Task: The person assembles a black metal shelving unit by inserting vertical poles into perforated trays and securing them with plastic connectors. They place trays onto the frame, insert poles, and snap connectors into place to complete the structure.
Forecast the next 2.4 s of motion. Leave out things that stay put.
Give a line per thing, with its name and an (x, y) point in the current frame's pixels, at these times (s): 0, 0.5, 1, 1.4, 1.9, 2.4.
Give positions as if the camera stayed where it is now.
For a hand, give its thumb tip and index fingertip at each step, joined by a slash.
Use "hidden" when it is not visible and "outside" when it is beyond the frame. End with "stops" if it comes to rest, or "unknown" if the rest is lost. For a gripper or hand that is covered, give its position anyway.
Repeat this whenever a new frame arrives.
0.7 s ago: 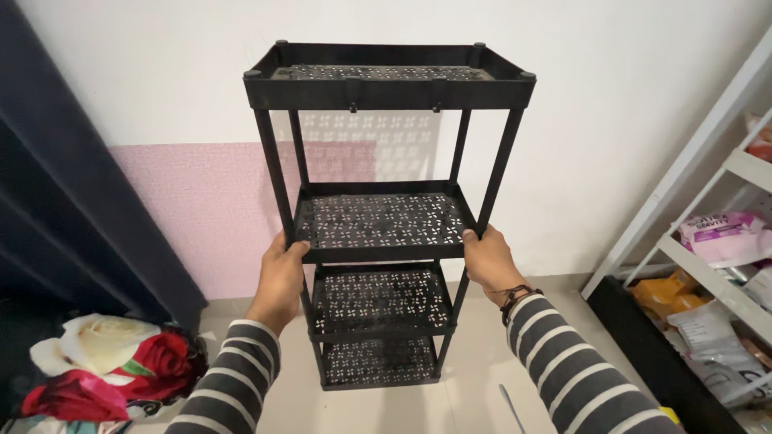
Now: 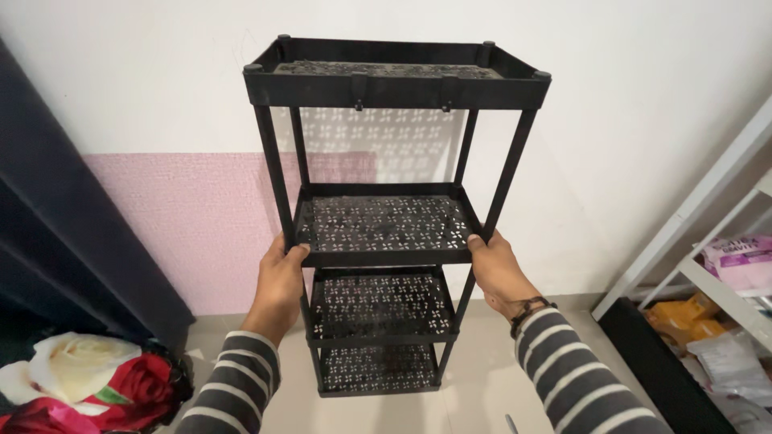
black four-tier shelving unit: (386, 231) (384, 227) (382, 231) (388, 236) (392, 248) (392, 248)
left hand: (304, 246)/(309, 230) (304, 244)/(308, 226) (303, 243)/(303, 226) (310, 243)/(296, 235) (269, 246)/(240, 227) (211, 308)/(195, 247)
right hand: (470, 234)/(466, 230) (469, 231)/(465, 220) (468, 233)/(470, 226) (474, 223)/(489, 230) (522, 238)/(523, 233) (625, 319)/(616, 264)

